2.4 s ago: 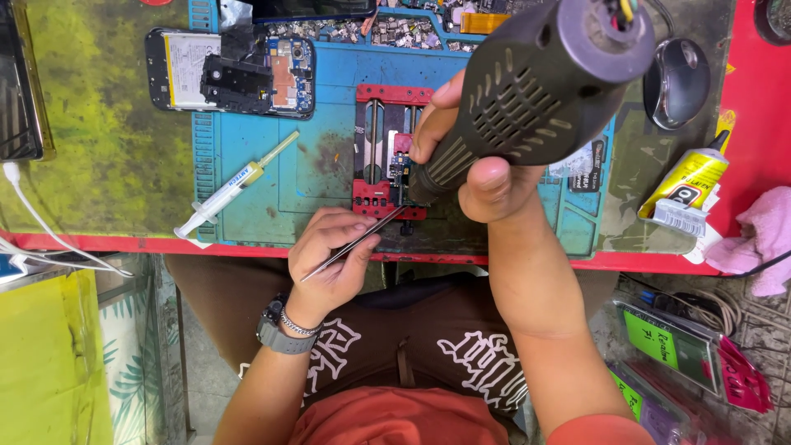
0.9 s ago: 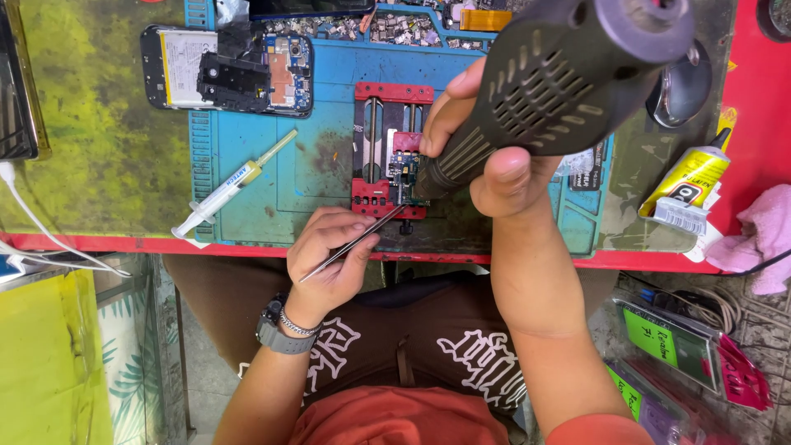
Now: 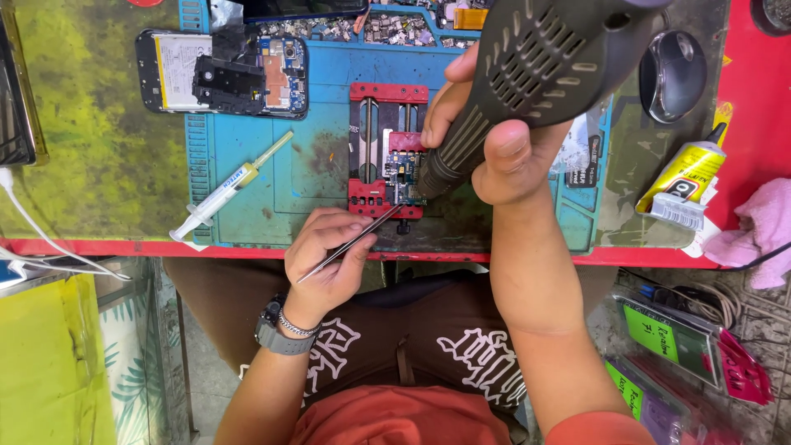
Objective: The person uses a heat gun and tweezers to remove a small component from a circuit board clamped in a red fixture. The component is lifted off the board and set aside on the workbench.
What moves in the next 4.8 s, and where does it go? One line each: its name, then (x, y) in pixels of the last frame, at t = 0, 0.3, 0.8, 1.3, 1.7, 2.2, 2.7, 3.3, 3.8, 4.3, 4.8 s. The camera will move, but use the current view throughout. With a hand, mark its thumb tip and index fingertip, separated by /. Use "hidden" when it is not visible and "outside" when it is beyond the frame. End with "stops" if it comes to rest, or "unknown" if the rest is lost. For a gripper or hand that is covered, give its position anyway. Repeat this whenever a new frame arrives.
black heat gun: (534, 67) (525, 65) (527, 61) (529, 67) (531, 88) (529, 76) (525, 91) (531, 96) (530, 100) (528, 99) (529, 91)
right hand: (504, 132)/(464, 75) (501, 130)/(459, 73) (502, 124)/(460, 70) (495, 129)/(469, 69) (489, 150)/(454, 84) (494, 140)/(467, 77) (486, 155)/(453, 91) (490, 155)/(442, 93) (487, 166)/(440, 96) (496, 169)/(436, 100) (490, 155)/(443, 95)

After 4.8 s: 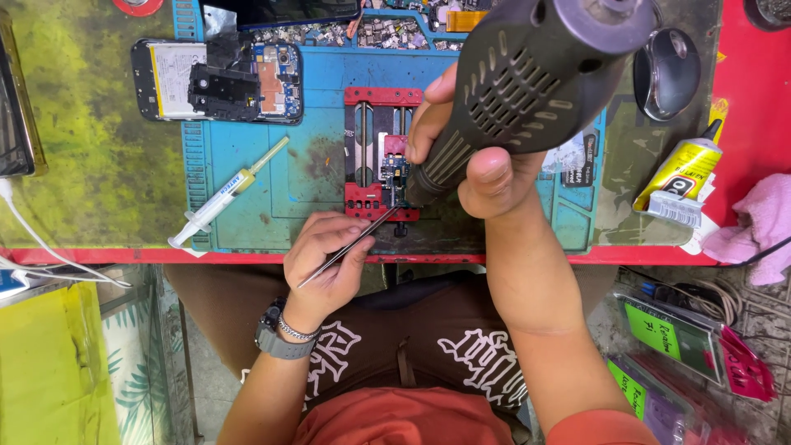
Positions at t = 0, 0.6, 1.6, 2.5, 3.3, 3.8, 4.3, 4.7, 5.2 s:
black heat gun: (519, 93) (536, 85) (541, 79) (542, 78) (540, 81) (536, 80) (542, 74) (542, 72) (534, 67)
right hand: (482, 157)/(435, 98) (493, 150)/(448, 86) (502, 143)/(451, 82) (504, 141)/(452, 81) (501, 147)/(453, 82) (496, 146)/(458, 81) (503, 140)/(459, 80) (503, 136)/(466, 75) (501, 131)/(459, 77)

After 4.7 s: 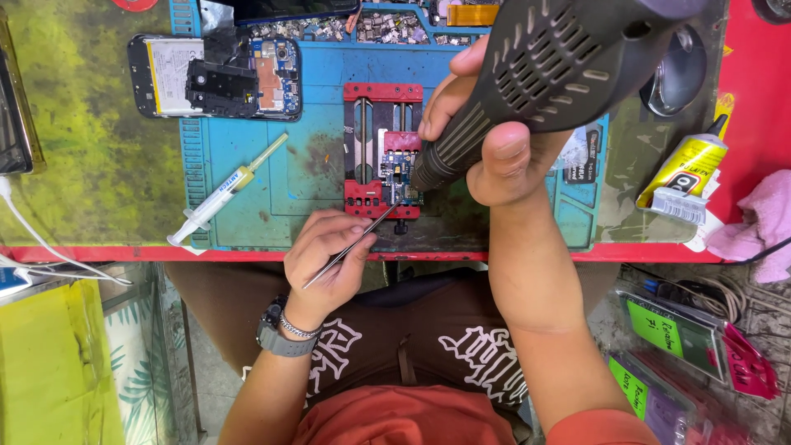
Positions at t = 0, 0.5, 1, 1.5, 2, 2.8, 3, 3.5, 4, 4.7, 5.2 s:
black heat gun: (544, 67) (535, 61) (532, 60) (528, 51) (522, 52) (524, 60) (526, 60) (528, 58) stops
right hand: (504, 133)/(465, 70) (501, 128)/(458, 72) (497, 125)/(463, 65) (500, 107)/(474, 57) (495, 113)/(459, 62) (491, 120)/(463, 62) (490, 118)/(470, 61) (495, 121)/(467, 62) (494, 119)/(485, 57) (496, 115)/(487, 57) (499, 113)/(471, 57)

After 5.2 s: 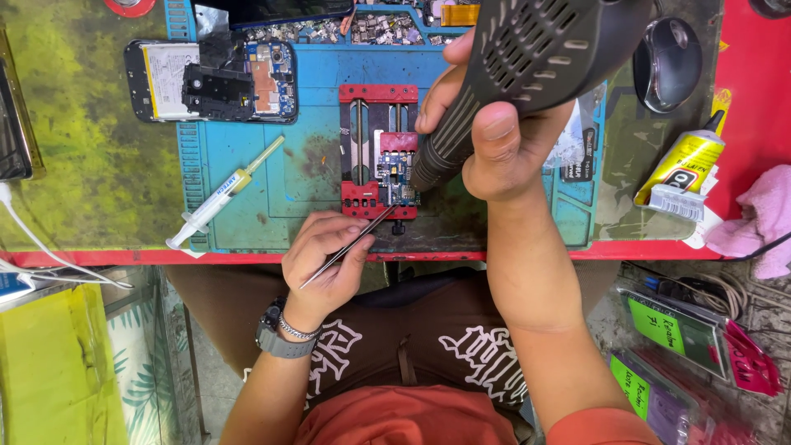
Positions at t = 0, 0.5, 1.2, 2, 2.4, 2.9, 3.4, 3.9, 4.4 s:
black heat gun: (522, 54) (533, 52) (526, 53) (527, 52) (523, 55) (524, 57) (519, 61) (518, 70) (525, 65)
metal tweezers: (347, 247) (347, 247) (347, 248) (347, 247) (347, 247) (358, 260) stops
left hand: (370, 239)/(357, 238) (370, 239)/(357, 236) (369, 239)/(356, 237) (370, 238)/(357, 237) (371, 240)/(358, 237) (378, 249)/(367, 248) stops
right hand: (489, 112)/(462, 56) (505, 111)/(471, 56) (500, 111)/(463, 57) (497, 110)/(464, 56) (490, 113)/(459, 55) (499, 116)/(466, 61) (489, 115)/(454, 58) (511, 114)/(458, 57) (529, 111)/(472, 50)

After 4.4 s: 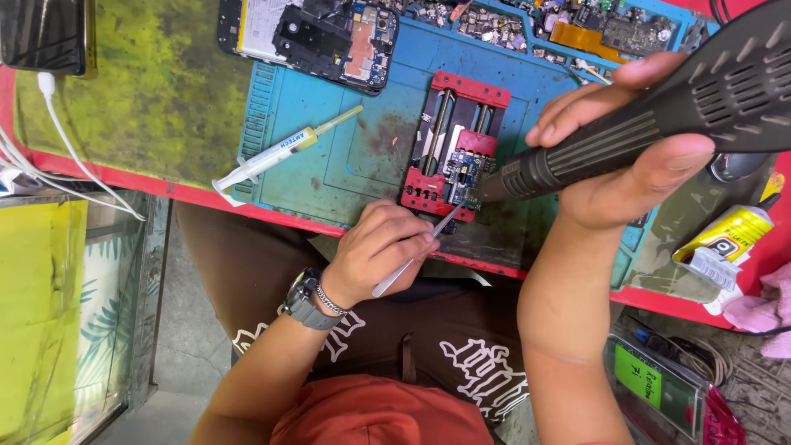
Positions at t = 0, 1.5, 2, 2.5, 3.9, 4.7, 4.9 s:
black heat gun: (692, 105) (703, 83) (724, 97) (702, 104) (678, 126) (718, 138) (728, 137)
right hand: (695, 152)/(621, 74) (677, 128)/(640, 76) (635, 114)/(622, 93) (621, 121)/(605, 97) (582, 160)/(580, 122) (615, 154)/(599, 118) (618, 152)/(607, 115)

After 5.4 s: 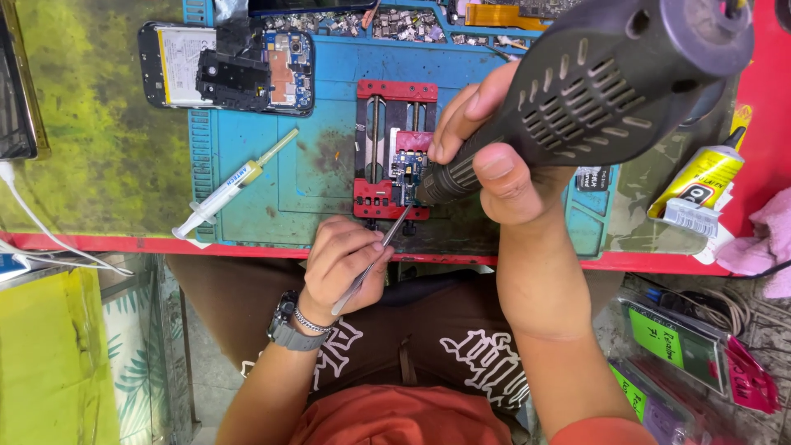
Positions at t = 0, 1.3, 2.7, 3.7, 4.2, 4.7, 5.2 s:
black heat gun: (583, 106) (584, 97) (594, 101) (594, 94) (590, 100) (599, 97) (618, 87)
right hand: (482, 152)/(479, 110) (485, 141)/(481, 109) (492, 146)/(484, 107) (494, 140)/(486, 103) (490, 138)/(486, 101) (497, 140)/(489, 102) (516, 127)/(508, 94)

